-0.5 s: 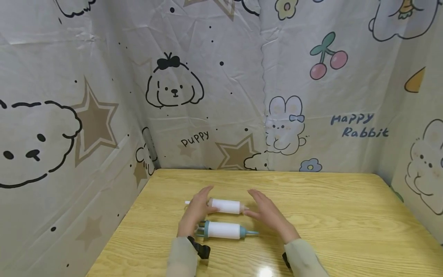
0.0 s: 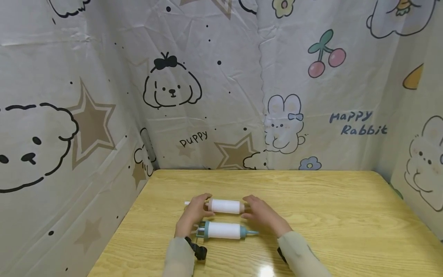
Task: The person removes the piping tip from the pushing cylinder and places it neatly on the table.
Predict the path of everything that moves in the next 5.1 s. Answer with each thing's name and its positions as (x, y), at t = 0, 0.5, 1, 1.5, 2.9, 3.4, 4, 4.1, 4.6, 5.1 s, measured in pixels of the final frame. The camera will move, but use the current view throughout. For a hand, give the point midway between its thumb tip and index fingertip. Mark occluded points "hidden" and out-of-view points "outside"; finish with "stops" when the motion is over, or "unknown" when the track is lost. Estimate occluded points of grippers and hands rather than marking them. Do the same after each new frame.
pink and white icing syringe: (222, 206) (222, 207) (221, 201) (225, 201) (252, 202) (261, 204) stops
pink screw ring: (242, 208) (243, 208) (243, 202) (246, 202) (275, 204) (284, 206) stops
pink piping tip: (249, 207) (248, 205) (248, 203) (253, 202) (283, 205) (292, 207) (294, 207) (294, 207) hidden hidden
left hand: (214, 202) (213, 203) (212, 198) (215, 197) (240, 199) (249, 200) stops
right hand: (241, 205) (242, 208) (242, 201) (245, 201) (271, 204) (280, 204) (282, 205) stops

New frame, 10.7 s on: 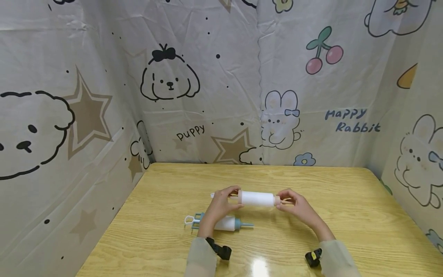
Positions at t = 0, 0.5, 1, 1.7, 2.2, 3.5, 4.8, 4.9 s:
pink and white icing syringe: (253, 199) (252, 198) (247, 199) (244, 203) stops
pink screw ring: (278, 200) (278, 200) (278, 200) (277, 201) (276, 202) (273, 201) (261, 204) (260, 203)
pink piping tip: (287, 202) (287, 202) (287, 199) (285, 200) (284, 200) (281, 201) (267, 206) (267, 207)
left hand: (242, 195) (241, 195) (237, 195) (234, 198) (233, 200) (244, 195) (258, 202) (258, 202)

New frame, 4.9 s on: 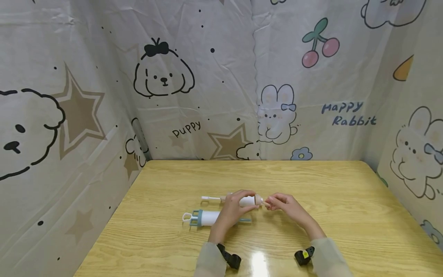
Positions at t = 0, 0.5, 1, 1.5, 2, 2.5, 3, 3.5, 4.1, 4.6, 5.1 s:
pink screw ring: (258, 199) (258, 200) (260, 202) (260, 203) (259, 200) (260, 200) (266, 199) (278, 201) (294, 202) (304, 203) (312, 205)
pink piping tip: (264, 202) (265, 202) (255, 203) (255, 204) (253, 202) (252, 200) (252, 198) (255, 198) (265, 199) (274, 200) (280, 200)
left hand: (255, 198) (256, 199) (257, 201) (257, 203) (256, 200) (253, 198) (250, 197) (253, 196) (264, 197) (273, 198) (279, 198)
right hand: (266, 199) (268, 203) (263, 203) (263, 204) (258, 199) (258, 197) (265, 197) (276, 198) (292, 200) (303, 201) (310, 202)

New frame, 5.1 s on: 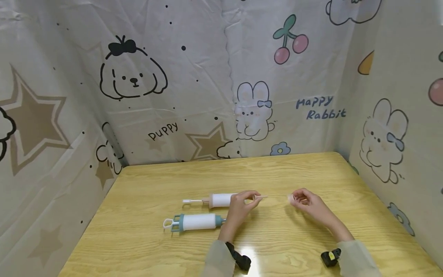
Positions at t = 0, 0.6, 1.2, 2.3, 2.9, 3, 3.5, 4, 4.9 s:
pink piping tip: (260, 197) (262, 198) (263, 199) (273, 200) (275, 203) (275, 202) (274, 204) (274, 204) (270, 202)
left hand: (260, 195) (260, 196) (261, 196) (273, 198) (273, 201) (272, 201) (271, 203) (271, 203) (263, 192)

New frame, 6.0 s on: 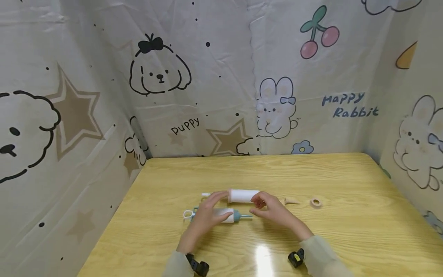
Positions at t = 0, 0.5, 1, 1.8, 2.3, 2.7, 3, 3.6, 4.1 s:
teal and white icing syringe: (218, 215) (218, 215) (218, 216) (224, 213) (243, 212) (255, 212) (262, 213) stops
left hand: (230, 201) (207, 207) (203, 212) (208, 210) (226, 211) (238, 210) (243, 211) stops
right hand: (250, 205) (237, 212) (236, 215) (242, 211) (260, 211) (273, 212) (279, 212) stops

